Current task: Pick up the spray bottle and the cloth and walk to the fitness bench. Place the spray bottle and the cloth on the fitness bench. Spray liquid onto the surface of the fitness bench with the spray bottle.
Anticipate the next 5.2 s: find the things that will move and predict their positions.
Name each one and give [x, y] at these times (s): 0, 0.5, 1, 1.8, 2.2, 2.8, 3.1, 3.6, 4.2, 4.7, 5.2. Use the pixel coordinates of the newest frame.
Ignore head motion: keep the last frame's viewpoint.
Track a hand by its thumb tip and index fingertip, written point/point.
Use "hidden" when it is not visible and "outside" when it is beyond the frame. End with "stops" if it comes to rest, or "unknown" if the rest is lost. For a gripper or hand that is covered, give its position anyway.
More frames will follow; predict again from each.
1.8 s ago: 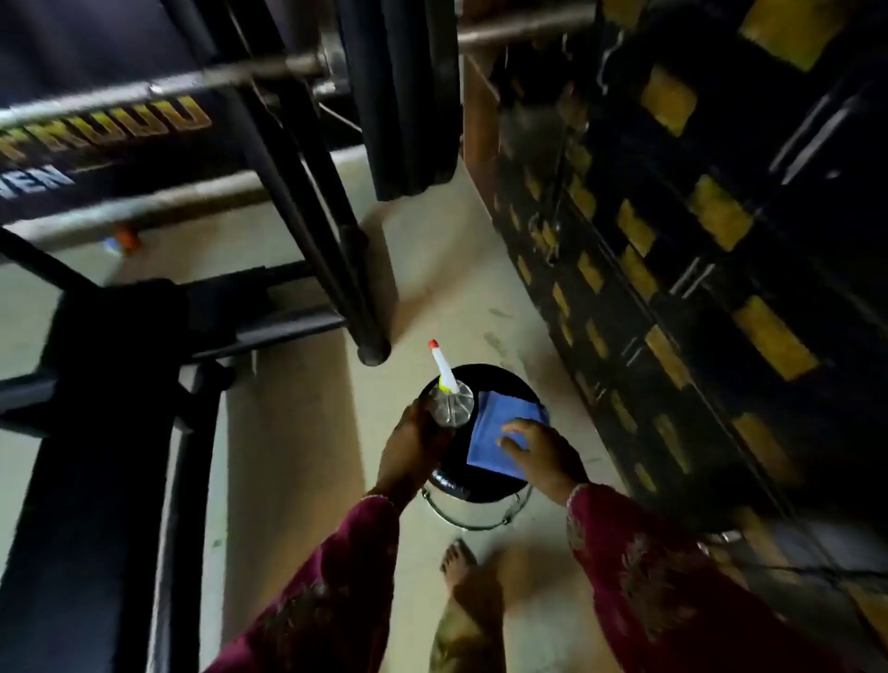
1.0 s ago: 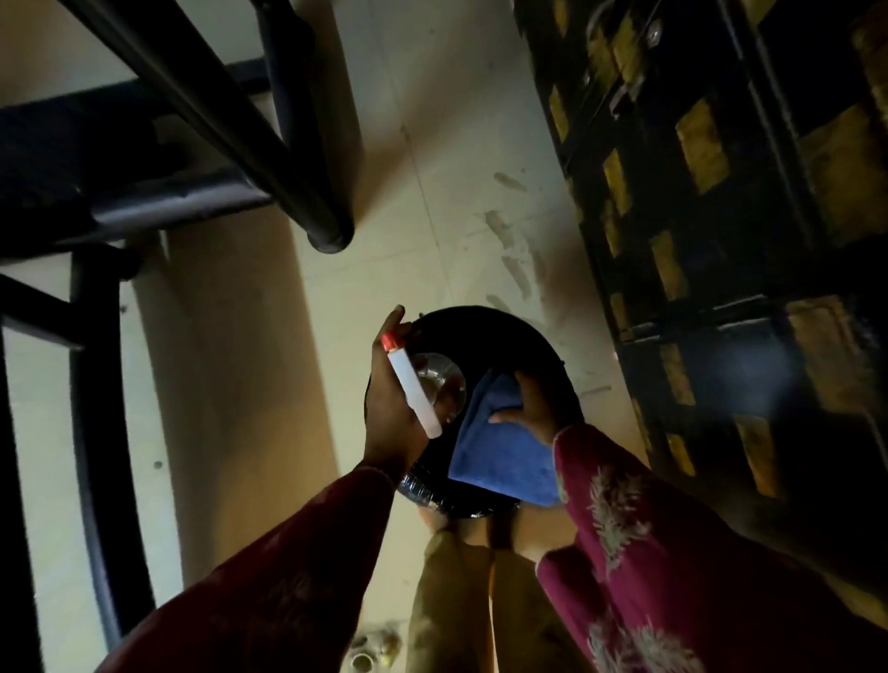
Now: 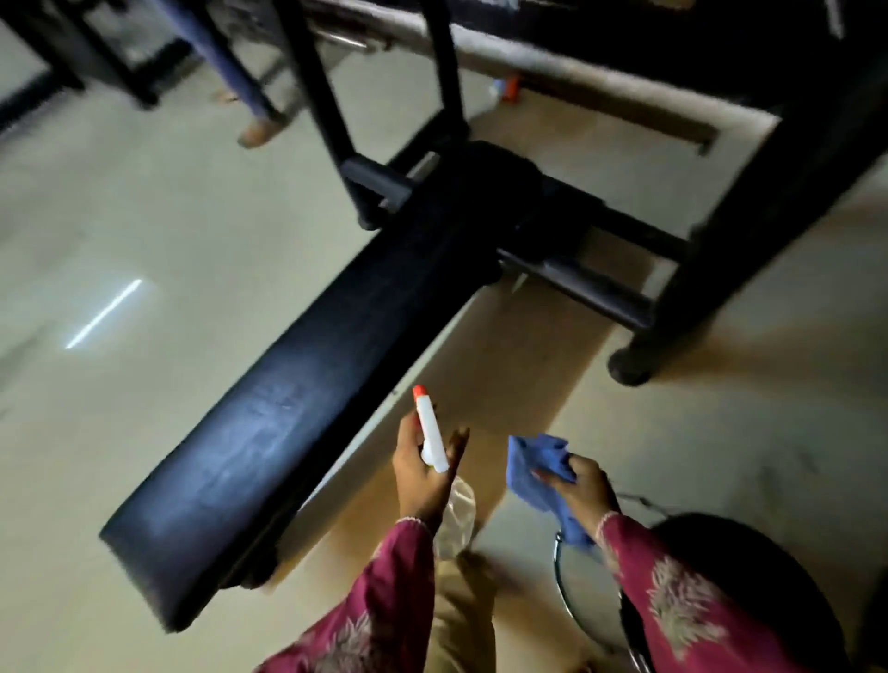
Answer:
clear spray bottle with white and red nozzle: [445, 488] [264, 376] [278, 332] [300, 326] [267, 443] [236, 568] [274, 515] [326, 429] [327, 310] [343, 285] [343, 290]
blue cloth: [544, 480] [339, 350] [363, 326] [378, 296] [378, 296] [378, 296] [378, 296] [378, 296] [373, 293] [410, 276] [409, 294]
left hand: [469, 427]/[436, 400] [272, 335]/[246, 327] [271, 297]/[253, 301] [286, 292]/[271, 301] [240, 405]/[225, 410] [196, 521]/[207, 522] [243, 462]/[242, 468] [308, 372]/[304, 365] [316, 268]/[303, 279] [342, 253]/[307, 257] [386, 309]/[404, 316]
right hand: [533, 469]/[545, 482] [329, 339]/[340, 339] [360, 296]/[364, 296] [373, 265]/[381, 249] [316, 411]/[295, 374] [315, 432]/[295, 391] [326, 421]/[314, 379] [354, 352]/[347, 319] [377, 283]/[385, 270] [413, 267]/[419, 263] [403, 286]/[410, 284]

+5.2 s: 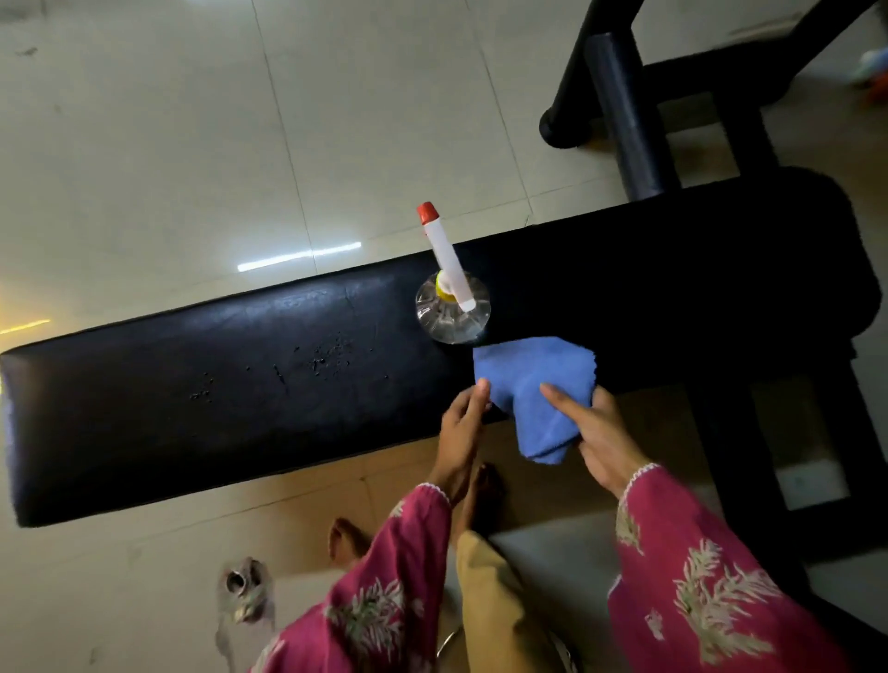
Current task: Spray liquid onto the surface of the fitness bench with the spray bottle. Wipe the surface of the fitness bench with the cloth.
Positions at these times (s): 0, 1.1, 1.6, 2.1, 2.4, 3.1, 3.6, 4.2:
blue cloth: [537, 391] [69, 440] [65, 436] [55, 388] [55, 382] [48, 396] [49, 440] [76, 443]
left hand: [488, 380]/[502, 392] [16, 447]/[15, 436] [83, 387]/[28, 389] [49, 337]/outside [63, 333]/outside [54, 356]/outside [52, 392]/outside [104, 412]/[39, 414]
right hand: [539, 381]/[548, 369] [164, 449]/[181, 383] [167, 379]/[191, 334] [177, 377]/[197, 337] [189, 378]/[197, 336] stops

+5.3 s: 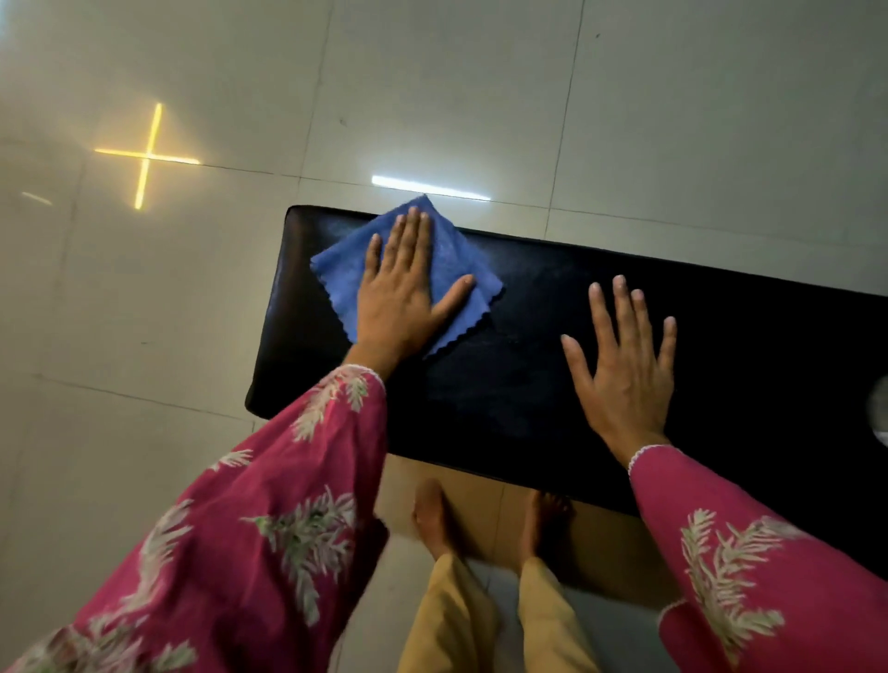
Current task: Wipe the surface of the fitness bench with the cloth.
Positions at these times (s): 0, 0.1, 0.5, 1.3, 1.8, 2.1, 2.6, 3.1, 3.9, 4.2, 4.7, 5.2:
blue cloth: [405, 278] [390, 265] [400, 269] [410, 326] [434, 373] [440, 368] [477, 375] [467, 306] [462, 348] [483, 352] [478, 358] [538, 348]
left hand: [468, 276]/[415, 214] [446, 245]/[379, 201] [459, 239]/[387, 202] [467, 321]/[401, 277] [498, 381]/[436, 330] [504, 369]/[437, 321] [544, 384]/[517, 311] [525, 291]/[477, 227] [528, 341]/[466, 285] [546, 348]/[497, 285] [366, 311]/[332, 270] [374, 312]/[333, 267]
right hand: [569, 336]/[602, 284] [568, 335]/[599, 285] [570, 336]/[599, 286] [569, 337]/[599, 287] [570, 337]/[598, 285] [596, 358]/[627, 306] [600, 364]/[631, 315] [600, 363]/[632, 316] [600, 363]/[630, 315] [599, 363]/[627, 316] [430, 349]/[448, 295] [483, 322]/[515, 271]

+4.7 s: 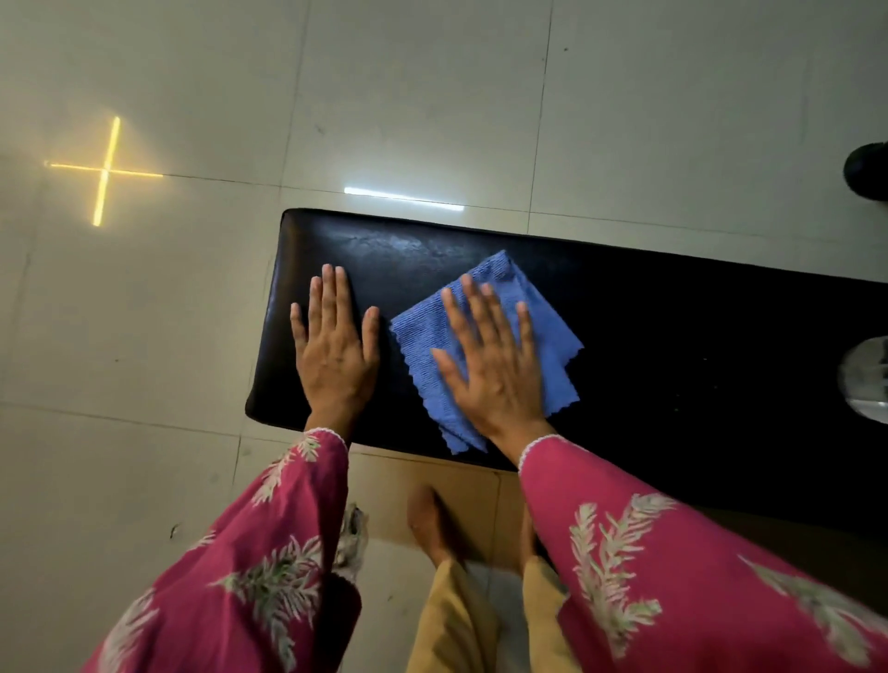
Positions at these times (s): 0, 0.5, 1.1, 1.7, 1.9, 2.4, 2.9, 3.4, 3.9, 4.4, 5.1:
blue cloth: [486, 351] [543, 339] [655, 340] [648, 315] [629, 314] [651, 395] [696, 410] [755, 393] [757, 330] [707, 379] [716, 403]
left hand: [371, 309]/[334, 271] [380, 309]/[336, 267] [501, 291]/[460, 246] [522, 290]/[463, 250] [523, 288]/[463, 251] [525, 291]/[463, 250] [575, 327]/[526, 270] stops
right hand: [438, 343]/[453, 290] [488, 316]/[516, 266] [610, 313]/[645, 267] [605, 276]/[632, 231] [578, 288]/[604, 241] [615, 369]/[646, 327] [659, 392]/[687, 346] [717, 352]/[764, 318] [732, 292]/[771, 254] [669, 369]/[696, 319] [685, 376]/[729, 338]

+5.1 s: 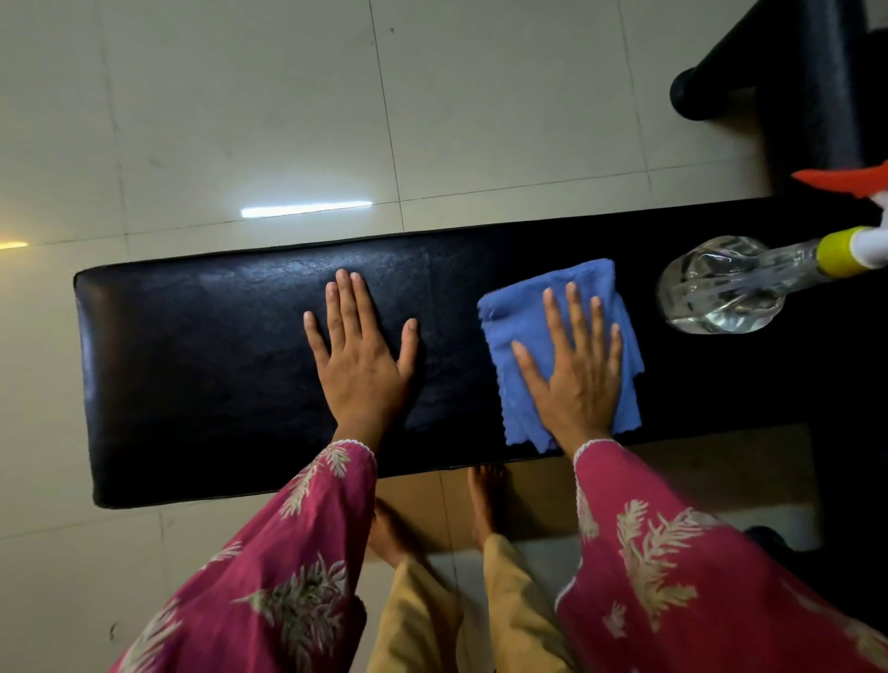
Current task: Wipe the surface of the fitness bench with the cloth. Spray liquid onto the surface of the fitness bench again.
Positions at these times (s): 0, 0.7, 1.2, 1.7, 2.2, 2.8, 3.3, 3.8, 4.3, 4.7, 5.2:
clear spray bottle with white and red nozzle: [774, 271] [774, 271] [774, 271] [774, 271] [762, 259] [686, 442] [813, 422] outside [813, 331] [335, 341] [141, 357]
blue cloth: [561, 355] [541, 306] stops
left hand: [409, 319]/[349, 276] [407, 320]/[348, 278] [449, 311]/[400, 263] [882, 305]/[767, 166] [870, 226]/outside [815, 382]/[813, 316] outside outside outside [346, 273]/[267, 253] [52, 316]/outside
right hand: [522, 339]/[555, 292] [492, 290]/[529, 239] [564, 370]/[584, 326] [823, 362]/[815, 322] [832, 367]/[850, 308] [807, 403]/[855, 332] outside outside outside [489, 390]/[493, 311] [326, 422]/[321, 351]

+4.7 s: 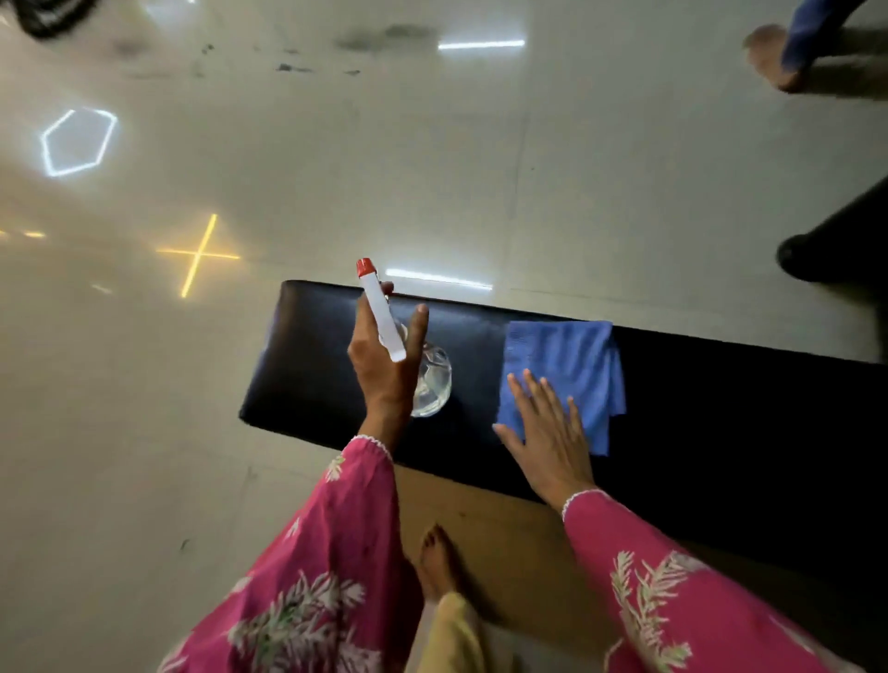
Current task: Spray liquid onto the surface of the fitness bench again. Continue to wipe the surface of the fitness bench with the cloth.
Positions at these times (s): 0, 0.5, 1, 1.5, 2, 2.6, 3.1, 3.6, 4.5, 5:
clear spray bottle with white and red nozzle: [411, 354] [304, 334] [300, 339] [300, 339] [300, 339] [300, 339] hidden hidden hidden hidden
blue cloth: [562, 382] [562, 382] [562, 382] [562, 382] [561, 382] [702, 403] [696, 388] [733, 434] [781, 465] [745, 401]
left hand: [424, 308]/[391, 289] [285, 296]/[252, 282] [314, 339]/[244, 316] [448, 394]/[408, 365] [621, 375]/[578, 330] [782, 393]/[739, 343] [769, 366]/[720, 330] [815, 434]/[768, 383] outside/[841, 413] [835, 384]/[781, 340]
right hand: [497, 417]/[516, 366] [388, 410]/[402, 364] [390, 410]/[404, 368] [489, 418]/[510, 374] [729, 451]/[741, 415] outside outside outside outside outside

